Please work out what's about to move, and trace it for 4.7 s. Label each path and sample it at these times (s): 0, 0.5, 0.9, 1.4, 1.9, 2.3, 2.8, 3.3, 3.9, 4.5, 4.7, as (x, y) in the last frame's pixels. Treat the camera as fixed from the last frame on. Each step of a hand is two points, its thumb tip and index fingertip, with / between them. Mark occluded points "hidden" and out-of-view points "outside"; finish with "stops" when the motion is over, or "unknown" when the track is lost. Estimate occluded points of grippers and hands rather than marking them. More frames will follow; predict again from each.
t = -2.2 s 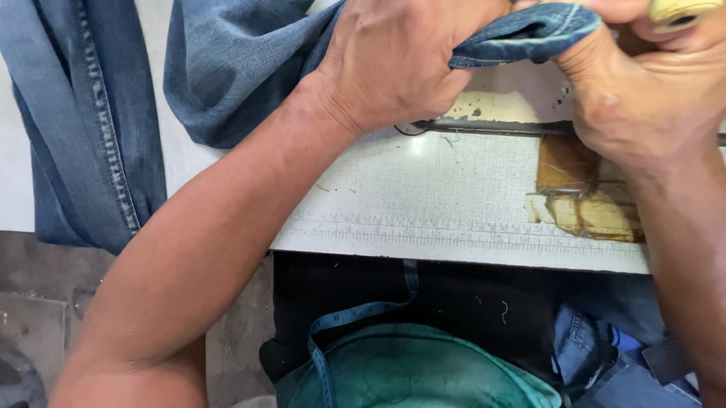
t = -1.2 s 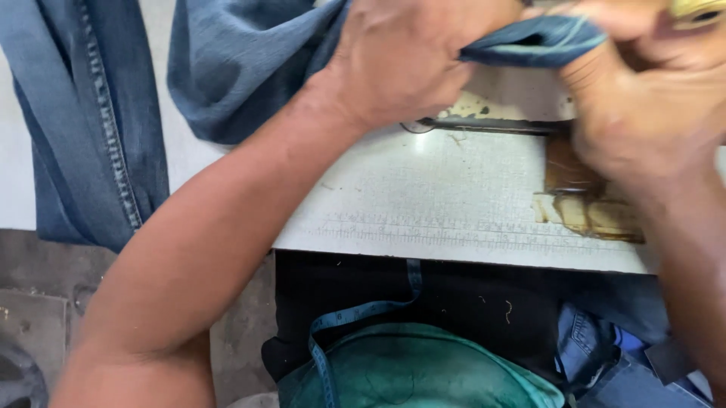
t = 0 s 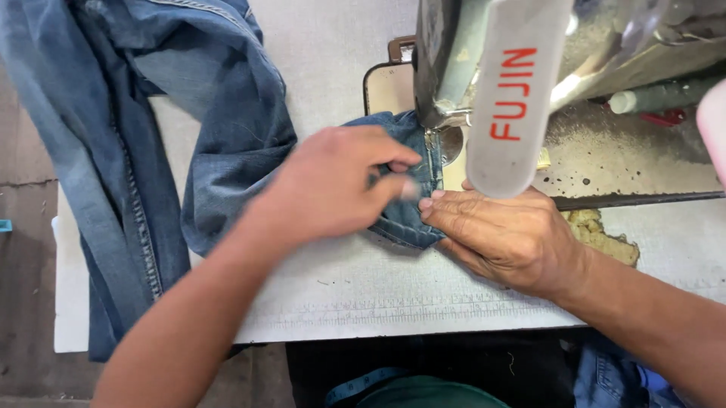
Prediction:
blue denim jeans: (238, 147) (240, 148) (240, 148) (238, 144) (238, 142) (237, 144) (238, 145) (238, 144) (236, 140) (236, 133) (240, 130)
left hand: (417, 187)/(420, 163) (414, 168)/(413, 177) (425, 197)/(422, 182) (430, 208)/(423, 189) (384, 196)/(392, 205) (387, 187)/(420, 176) (385, 180)/(421, 163) (388, 164)/(420, 150) (384, 157)/(417, 141) (358, 170)/(368, 141) (360, 189)/(369, 183)
right hand: (435, 234)/(427, 212) (438, 234)/(428, 212) (441, 232)/(428, 214) (442, 229)/(428, 212) (439, 228)/(426, 209) (438, 219)/(424, 204) (438, 211)/(424, 192) (436, 200)/(423, 178) (426, 193)/(418, 178) (434, 177)/(427, 167) (433, 184)/(423, 172)

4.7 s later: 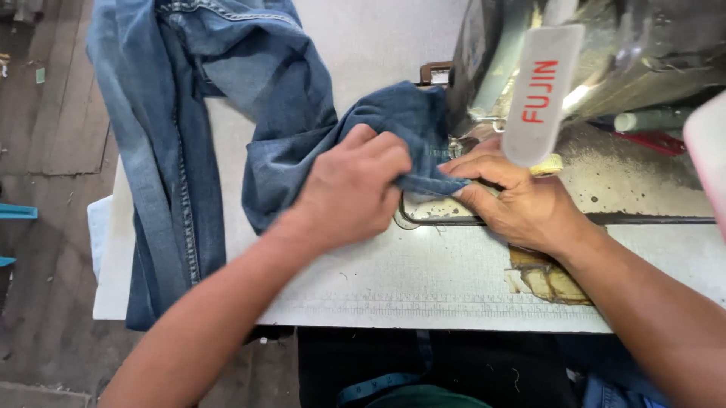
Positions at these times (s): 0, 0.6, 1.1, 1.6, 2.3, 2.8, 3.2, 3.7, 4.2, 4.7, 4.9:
blue denim jeans: (289, 127) (283, 157) (274, 174) (282, 171) (289, 174) (288, 153) (285, 147) (284, 145) (283, 142) (290, 147) (289, 149)
left hand: (389, 185)/(397, 181) (447, 227)/(465, 202) (437, 190)/(442, 169) (421, 184)/(428, 185) (467, 177)/(446, 179) (424, 196)/(435, 195) (411, 235)/(441, 193) (421, 213)/(449, 162) (424, 215)/(424, 185) (445, 230)/(433, 235) (437, 245)/(430, 201)
right hand: (452, 190)/(444, 179) (465, 187)/(464, 186) (493, 156)/(485, 152) (485, 160)/(483, 152) (480, 162)/(477, 152) (450, 243)/(444, 231) (449, 245)/(444, 225) (452, 218)/(447, 200) (458, 208)/(446, 194) (471, 234)/(451, 216) (474, 226)/(459, 205)

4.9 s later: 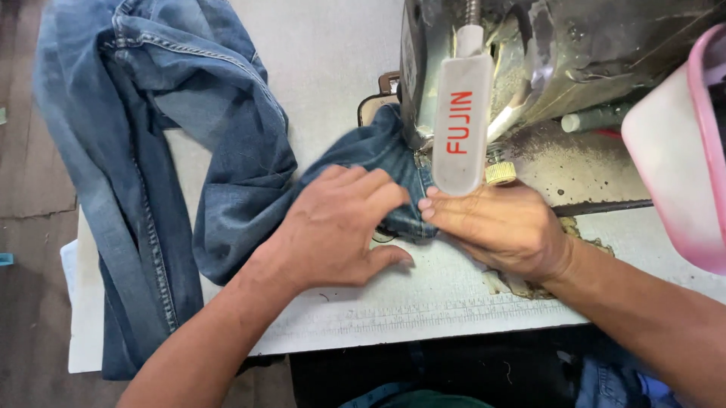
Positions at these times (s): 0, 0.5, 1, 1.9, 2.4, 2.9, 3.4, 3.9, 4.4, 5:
blue denim jeans: (250, 176) (258, 173) (247, 159) (252, 169) (248, 168) (247, 167) (248, 164) (250, 162) (245, 161) (243, 162)
left hand: (412, 254)/(400, 211) (392, 189)/(405, 186) (357, 154)/(373, 163) (420, 242)/(413, 222) (412, 229)/(417, 207) (408, 221)/(420, 197) (404, 207)/(419, 177) (400, 191)/(414, 159) (399, 178)/(416, 154) (406, 179)/(414, 149)
right hand: (444, 233)/(428, 213) (453, 185)/(469, 167) (440, 177)/(447, 159) (441, 260)/(428, 251) (441, 255)/(424, 248) (437, 248)/(425, 237) (434, 226)/(424, 218) (435, 223)/(425, 203) (481, 179)/(479, 162) (560, 191)/(566, 191)

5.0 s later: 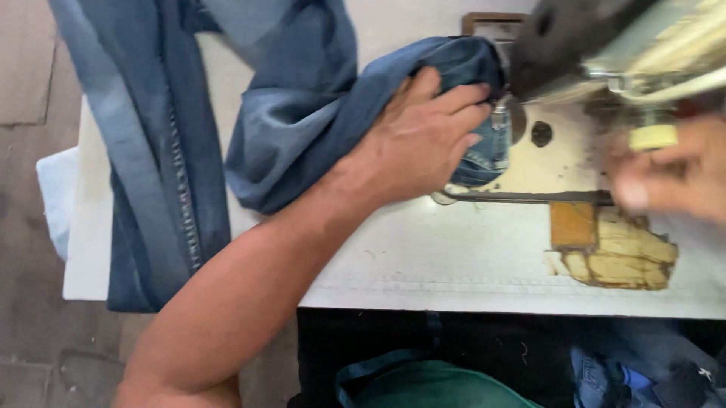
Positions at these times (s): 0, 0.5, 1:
blue denim jeans: (293, 85) (317, 83) (331, 85)
left hand: (478, 136)/(493, 103) (497, 161)/(479, 175) (466, 190)/(505, 150)
right hand: (624, 177)/(627, 178) (513, 182)/(506, 156) (527, 181)/(526, 172)

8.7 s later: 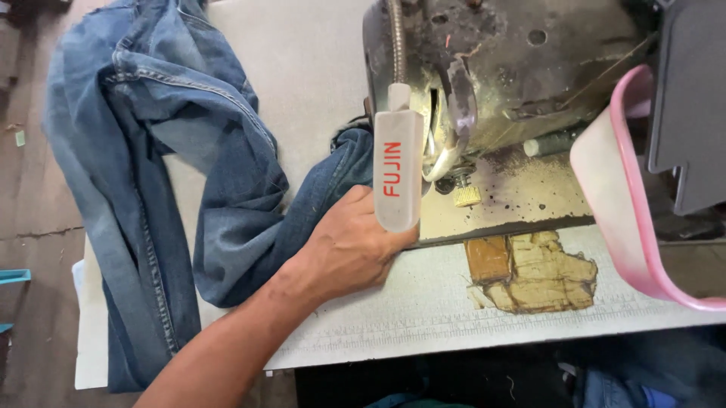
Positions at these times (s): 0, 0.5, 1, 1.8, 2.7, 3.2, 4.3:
left hand: (410, 232)/(413, 232) (405, 233)/(393, 222) (370, 224)/(358, 230) (406, 253)/(393, 253) (375, 204)/(367, 213) (362, 192)/(376, 182) (377, 216)/(401, 204)

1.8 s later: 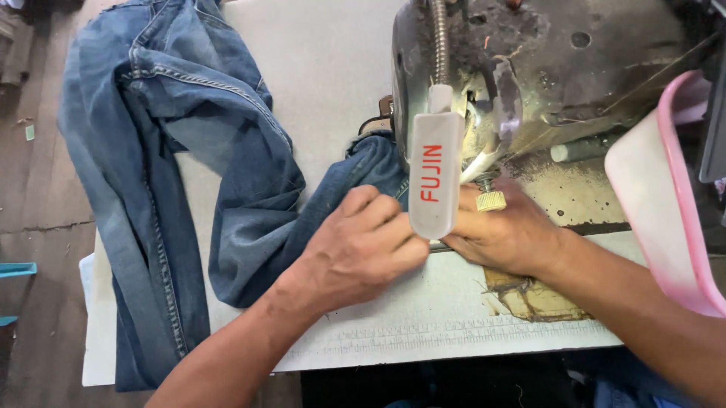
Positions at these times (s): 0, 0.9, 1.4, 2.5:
left hand: (421, 251)/(407, 251) (389, 202)/(380, 211) (375, 189)/(390, 180) (389, 215)/(414, 203)
right hand: (439, 227)/(440, 230) (452, 209)/(471, 203) (455, 196)/(457, 194) (439, 234)/(433, 233)

